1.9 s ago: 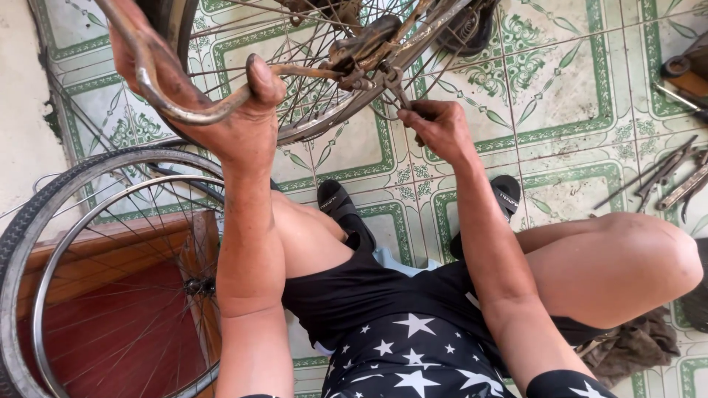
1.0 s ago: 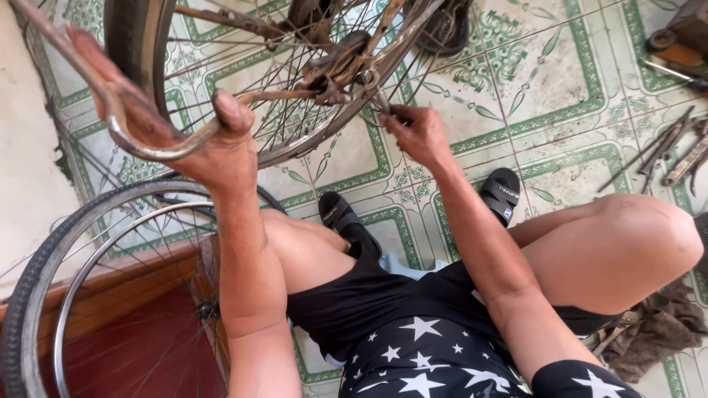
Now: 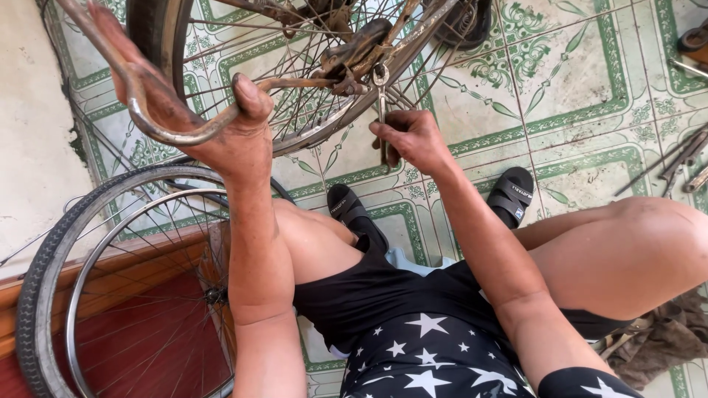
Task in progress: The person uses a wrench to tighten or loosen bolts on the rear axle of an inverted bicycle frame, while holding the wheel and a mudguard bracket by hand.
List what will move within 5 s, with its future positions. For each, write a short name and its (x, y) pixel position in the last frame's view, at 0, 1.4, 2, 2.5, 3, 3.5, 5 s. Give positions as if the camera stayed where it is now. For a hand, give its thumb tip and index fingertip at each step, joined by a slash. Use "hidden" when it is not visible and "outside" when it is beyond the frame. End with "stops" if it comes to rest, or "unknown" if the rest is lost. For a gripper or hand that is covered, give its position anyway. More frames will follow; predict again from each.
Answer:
small metal wrench: (382, 114) (411, 80) (397, 110) (410, 91) (431, 55) (439, 64) (408, 80)
left hand: (236, 81)/(136, 90) (236, 81)/(127, 76) (236, 85)/(133, 88) (241, 81)/(140, 89) (243, 70)/(105, 40) (255, 83)/(141, 56) (250, 126)/(129, 90)
right hand: (376, 125)/(377, 134) (415, 84)/(419, 73) (391, 118)/(396, 110) (406, 97)/(410, 89) (419, 60)/(421, 42) (433, 78)/(436, 66) (405, 88)/(409, 81)

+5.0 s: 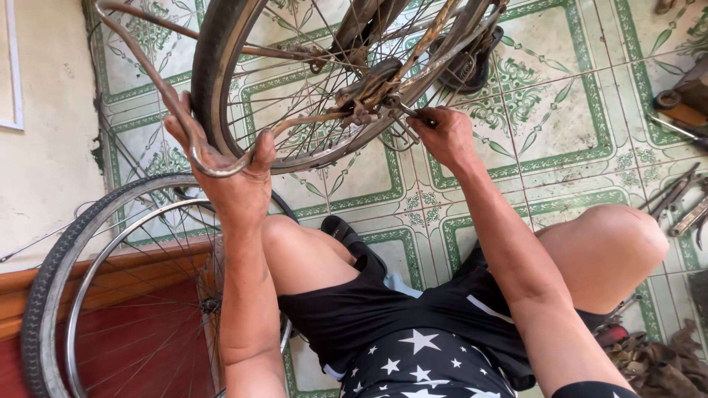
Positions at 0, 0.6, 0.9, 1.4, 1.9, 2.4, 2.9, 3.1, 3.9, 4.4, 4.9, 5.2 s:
small metal wrench: (414, 114) (512, 86) (549, 105) (671, 170) outside outside (441, 131) (430, 126) (413, 117) (424, 89) (419, 85) (428, 112)
left hand: (279, 140)/(178, 100) (275, 151)/(194, 120) (277, 145)/(196, 115) (264, 158)/(187, 131) (278, 134)/(187, 93) (287, 128)/(184, 87) (295, 122)/(176, 65) (293, 130)/(177, 74) (285, 128)/(174, 81) (288, 128)/(179, 87) (284, 119)/(183, 79) (281, 121)/(176, 79)
right hand: (410, 121)/(414, 115) (465, 95)/(476, 101) (583, 289)/(595, 261) (603, 397)/(611, 348) outside (705, 309)/outside (439, 141)/(443, 132) (429, 135)/(433, 128) (408, 122)/(409, 114) (420, 96)/(419, 86) (420, 89)/(420, 75) (425, 118)/(427, 108)

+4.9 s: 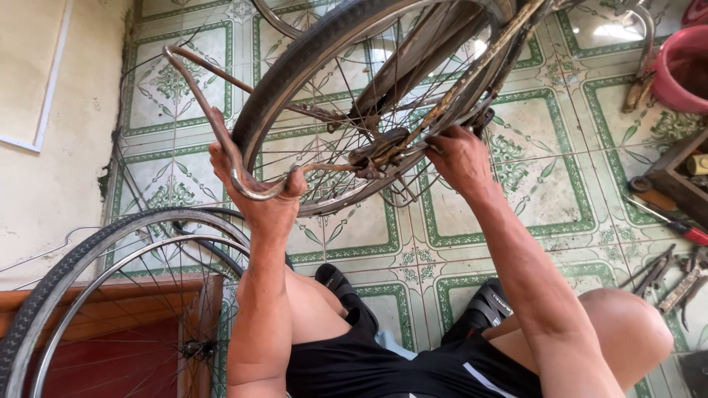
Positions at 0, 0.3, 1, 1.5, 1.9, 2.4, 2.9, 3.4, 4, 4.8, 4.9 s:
small metal wrench: (426, 145) (432, 169) (412, 174) (424, 166) (434, 145) (423, 180) (418, 174) (416, 173) (420, 163) (435, 139) (443, 149)
right hand: (427, 148)/(428, 136) (429, 174)/(431, 166) (408, 180)/(408, 174) (419, 170)/(417, 165) (428, 146)/(428, 137) (418, 186)/(421, 177) (413, 181)/(415, 172) (412, 181)/(413, 174) (419, 167)/(416, 158) (435, 143)/(438, 133) (436, 156)/(439, 149)

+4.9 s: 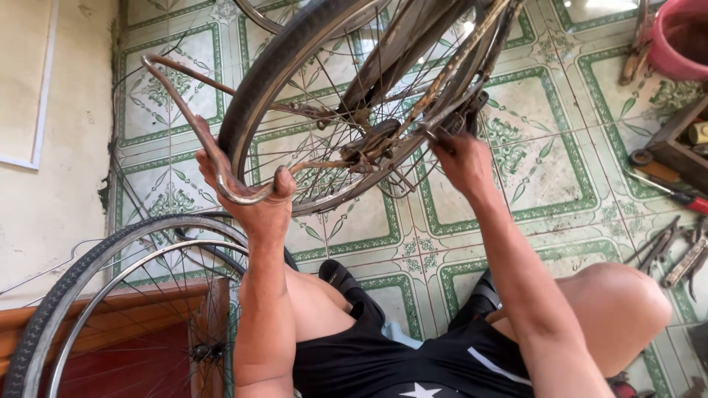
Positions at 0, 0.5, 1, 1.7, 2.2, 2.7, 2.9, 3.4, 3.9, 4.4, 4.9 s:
small metal wrench: (436, 137) (416, 166) (419, 141) (443, 139) (412, 174) (429, 145) (418, 158) (425, 148) (415, 164) (422, 147) (422, 148)
left hand: (289, 167)/(203, 130) (290, 165)/(203, 131) (288, 167)/(207, 135) (294, 167)/(215, 140) (302, 165)/(209, 148) (304, 167)/(205, 152) (297, 166)/(210, 144) (291, 164)/(212, 143) (290, 164)/(211, 140) (290, 168)/(218, 143) (290, 171)/(208, 138)
right hand: (429, 145)/(432, 138) (412, 170)/(412, 161) (416, 144)/(415, 139) (433, 148)/(435, 141) (408, 182)/(410, 170) (424, 151)/(422, 140) (414, 163)/(413, 156) (427, 151)/(428, 140) (413, 173)/(415, 165) (421, 155)/(422, 148) (417, 155)/(419, 145)

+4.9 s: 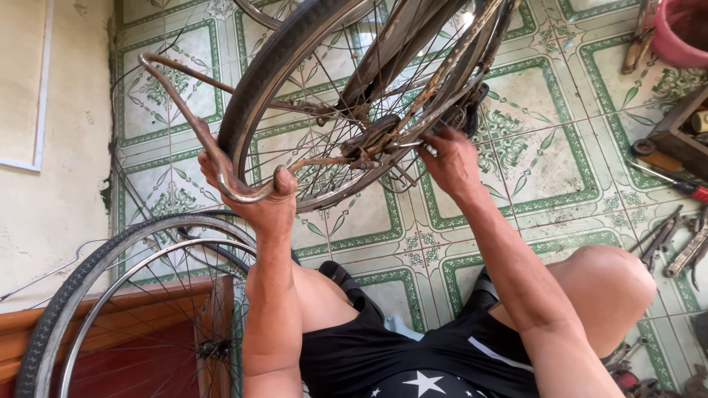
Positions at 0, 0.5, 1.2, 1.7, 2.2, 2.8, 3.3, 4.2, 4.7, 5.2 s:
small metal wrench: (420, 144) (429, 143) (414, 173) (423, 147) (430, 126) (423, 133) (446, 131) (430, 145) (431, 131) (424, 162)
left hand: (289, 169)/(206, 136) (287, 166)/(208, 147) (296, 178)/(226, 153) (296, 181)/(210, 152) (288, 174)/(201, 146) (297, 181)/(210, 149) (296, 180)/(214, 151) (295, 186)/(213, 153) stops
right hand: (416, 150)/(417, 141) (425, 147)/(429, 136) (408, 179)/(409, 171) (419, 158)/(418, 147) (422, 132)/(425, 122) (418, 144)/(421, 127) (435, 140)/(439, 126) (422, 150)/(422, 143) (427, 140)/(426, 125) (423, 170)/(424, 161)

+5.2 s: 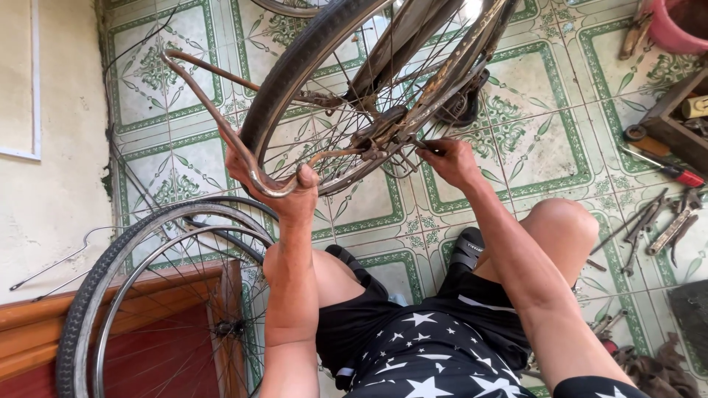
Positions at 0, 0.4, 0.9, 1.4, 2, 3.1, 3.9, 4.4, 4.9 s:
small metal wrench: (423, 146) (417, 148) (432, 123) (430, 115) (419, 145) (433, 120) (427, 147) (414, 148) (423, 141)
right hand: (421, 153)/(422, 145) (416, 155)/(417, 147) (423, 128)/(423, 119) (429, 121)/(429, 108) (418, 153)/(421, 146) (426, 126)/(427, 114) (424, 152)/(426, 144) (413, 154)/(412, 145) (423, 142)/(420, 133)

